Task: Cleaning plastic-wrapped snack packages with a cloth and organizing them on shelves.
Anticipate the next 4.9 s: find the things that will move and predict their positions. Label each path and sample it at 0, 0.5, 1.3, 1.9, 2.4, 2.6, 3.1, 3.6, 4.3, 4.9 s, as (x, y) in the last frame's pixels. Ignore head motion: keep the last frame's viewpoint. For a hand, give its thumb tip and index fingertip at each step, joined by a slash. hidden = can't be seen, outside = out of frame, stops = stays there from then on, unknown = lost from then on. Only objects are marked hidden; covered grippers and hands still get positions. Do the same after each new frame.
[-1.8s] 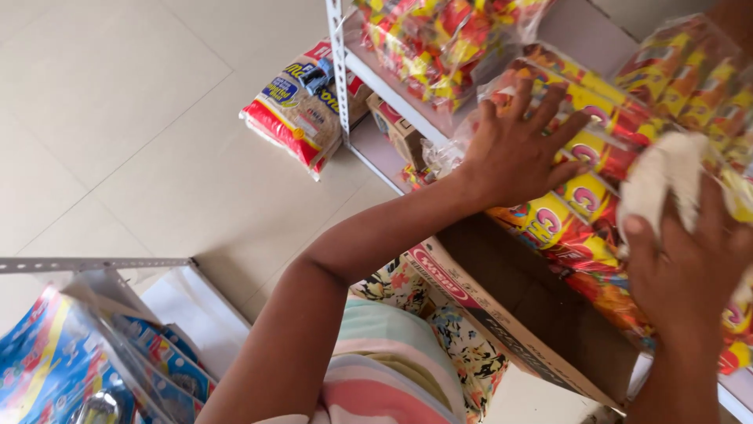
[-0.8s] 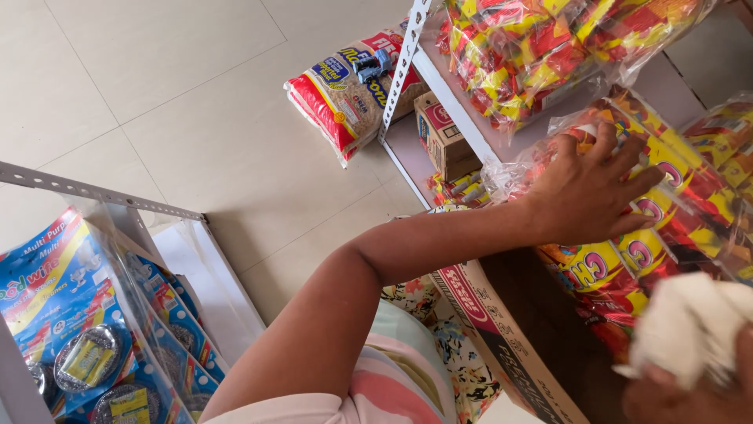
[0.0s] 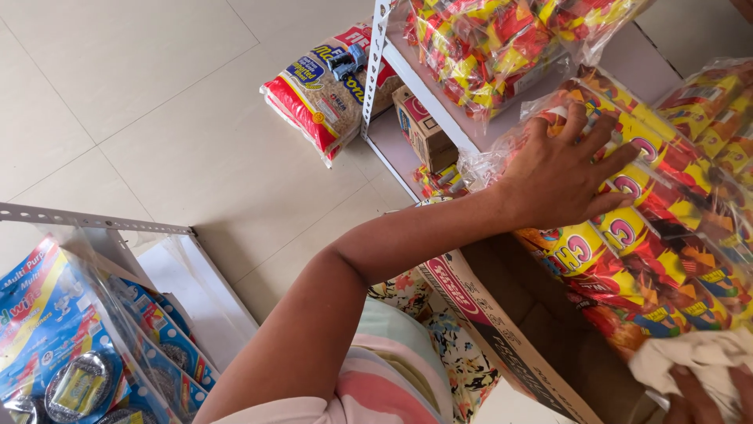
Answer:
off-white cleaning cloth: (697, 365) (720, 375) outside outside outside (484, 411) (486, 400) outside (642, 423) (691, 415)
wrapped bundle of yellow-red corn chip bags: (641, 224) (641, 224) (641, 224) (641, 224) (641, 224) (641, 224) (641, 224) (641, 224) (745, 290) (731, 280)
empty open cardboard box: (541, 330) (541, 330) (541, 330) (476, 307) (473, 301) (487, 302) (478, 294) (500, 304) (523, 316) (523, 316)
left hand: (629, 192)/(629, 140) (621, 199)/(622, 146) (617, 207)/(622, 155) (458, 149)/(468, 135) (418, 209)/(429, 200) (424, 207)/(433, 195) (431, 212)/(440, 199) (434, 182)/(443, 178) (439, 139)/(446, 146) (431, 133)/(437, 134)

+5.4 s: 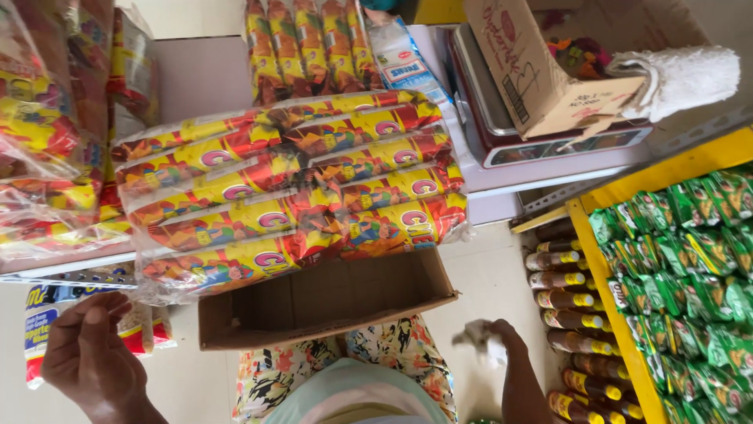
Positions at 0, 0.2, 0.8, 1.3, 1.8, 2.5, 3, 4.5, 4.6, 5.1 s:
off-white cleaning cloth: (482, 340) (485, 300) hidden hidden (476, 250) (469, 292) (461, 320) (464, 311) (464, 311) (449, 337)
wrapped bundle of yellow-red corn chip bags: (294, 194) (283, 197) (275, 199) (243, 215) (199, 238) (258, 225) (201, 255) (127, 400) (133, 389) (159, 357)
empty open cardboard box: (326, 299) (326, 299) (326, 299) (326, 299) (326, 299) (326, 299) (328, 305) (340, 275) (338, 275) (312, 284)
left hand: (93, 313)/(96, 309) (88, 309)/(90, 305) (117, 310)/(112, 297) (133, 306)/(129, 299) (94, 312)/(98, 306) (299, 252)/(305, 219) (272, 211)/(267, 175) (159, 392)/(126, 378) (160, 383)/(130, 370) (186, 368)/(169, 360)
right hand: (483, 324)/(489, 330) (512, 289)/(502, 296) (424, 215)/(443, 193) (440, 210)/(448, 202) (487, 232)/(485, 221) (463, 252)/(464, 229) (444, 286)/(451, 268) (453, 268)/(458, 254) (452, 268)/(457, 255) (431, 289)/(439, 269)

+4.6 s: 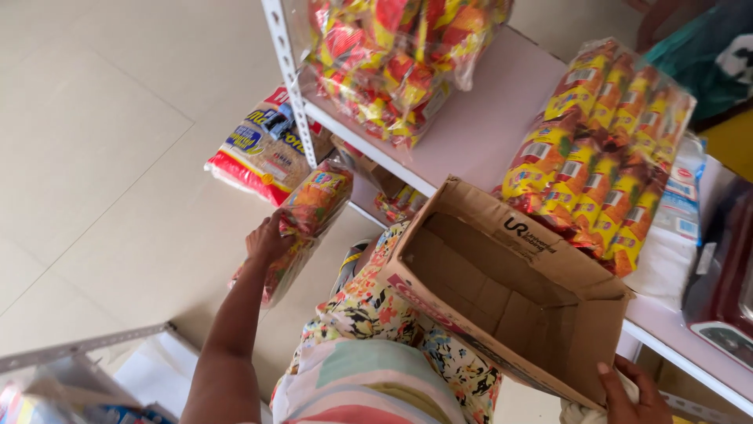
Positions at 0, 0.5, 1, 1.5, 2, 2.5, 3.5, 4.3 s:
off-white cleaning cloth: (581, 413) outside (577, 416) (572, 408) (572, 412) (574, 415) (634, 378) (660, 297)
wrapped bundle of yellow-red corn chip bags: (296, 230) (304, 220) (328, 220) stops
wrapped bundle of yellow-red corn chip bags: (600, 153) (600, 153) (600, 153) (607, 158) (633, 168) (624, 234) (628, 207) (640, 159)
empty open cardboard box: (506, 289) (507, 280) (514, 284) (529, 280) (513, 284) (507, 294) (536, 286) (536, 286)
left hand: (292, 238)/(283, 211) (301, 240)/(293, 224) (512, 151)/(495, 146) (572, 165)/(521, 151) (601, 141)/(576, 117) (571, 286)/(572, 267) (531, 122)/(512, 107) (520, 132)/(502, 95)
right hand: (605, 372)/(615, 365) (593, 375)/(605, 365) (593, 367)/(603, 353) (592, 358)/(599, 345) (592, 359)/(598, 345) (598, 375)/(599, 360) (676, 339)/(690, 305) (679, 267)/(719, 239)

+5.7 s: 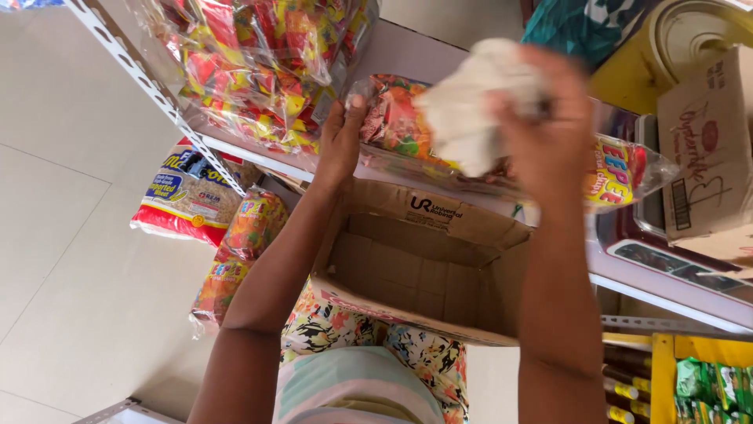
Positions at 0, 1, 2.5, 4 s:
off-white cleaning cloth: (473, 104) (628, 126) (480, 134) (601, 275)
wrapped bundle of yellow-red corn chip bags: (500, 141) (503, 139) (497, 185) (486, 192)
left hand: (358, 101)/(367, 101) (367, 102)/(366, 103) (418, 209)/(397, 139) (384, 164)/(362, 142)
right hand: (499, 98)/(526, 60) (600, 122)/(614, 112) (469, 145)/(466, 131) (639, 244)/(606, 228)

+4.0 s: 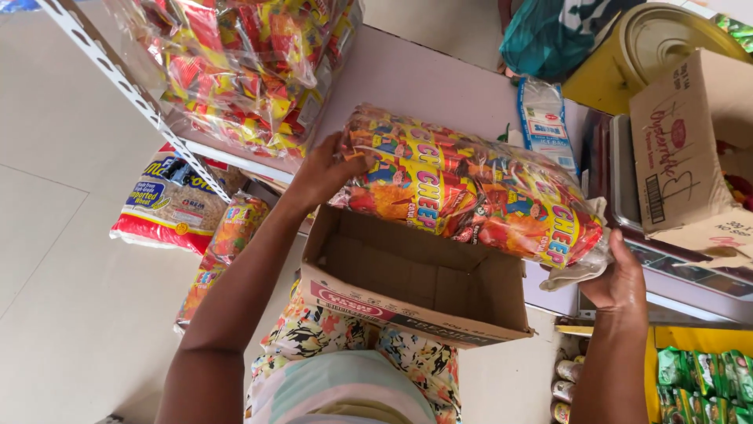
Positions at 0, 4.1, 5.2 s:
off-white cleaning cloth: (581, 265) (495, 131) (504, 134)
wrapped bundle of yellow-red corn chip bags: (468, 188) (448, 104) (448, 104)
left hand: (367, 162)/(345, 142) (334, 106)/(355, 86) (348, 142)/(362, 130)
right hand: (615, 233)/(585, 220) (441, 164)/(476, 128) (454, 160)/(489, 128)

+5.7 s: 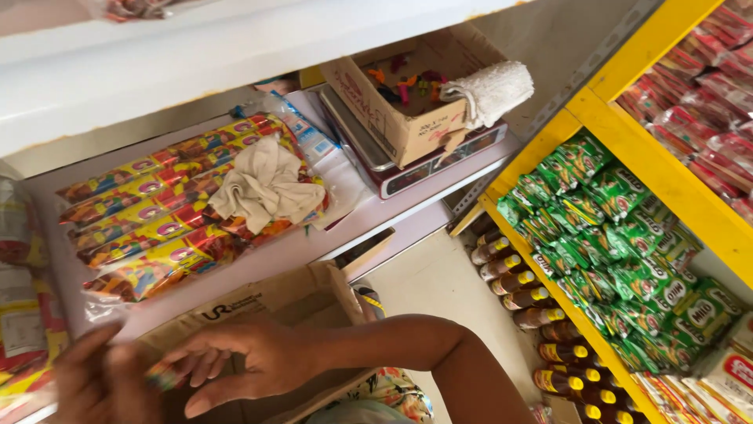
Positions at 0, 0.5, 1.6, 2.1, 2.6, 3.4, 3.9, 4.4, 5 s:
small green candy packet: (162, 377) (378, 257) (442, 174) (453, 209) (473, 272) (512, 271) (534, 271) (514, 277) (502, 287)
left hand: (118, 355)/(110, 334) (337, 232)/(343, 232) (351, 261)/(348, 247) (355, 267)/(355, 252) (467, 265)/(468, 249) (461, 292)/(468, 294) (489, 333)/(487, 337) (484, 267)/(487, 262) (501, 278)/(497, 276)
right hand: (209, 410)/(174, 360) (387, 252)/(385, 249) (450, 171)/(446, 180) (488, 164)/(464, 173) (535, 258)/(458, 218) (467, 291)/(460, 296) (549, 263)/(542, 266) (542, 271)/(543, 270) (519, 274)/(512, 276)

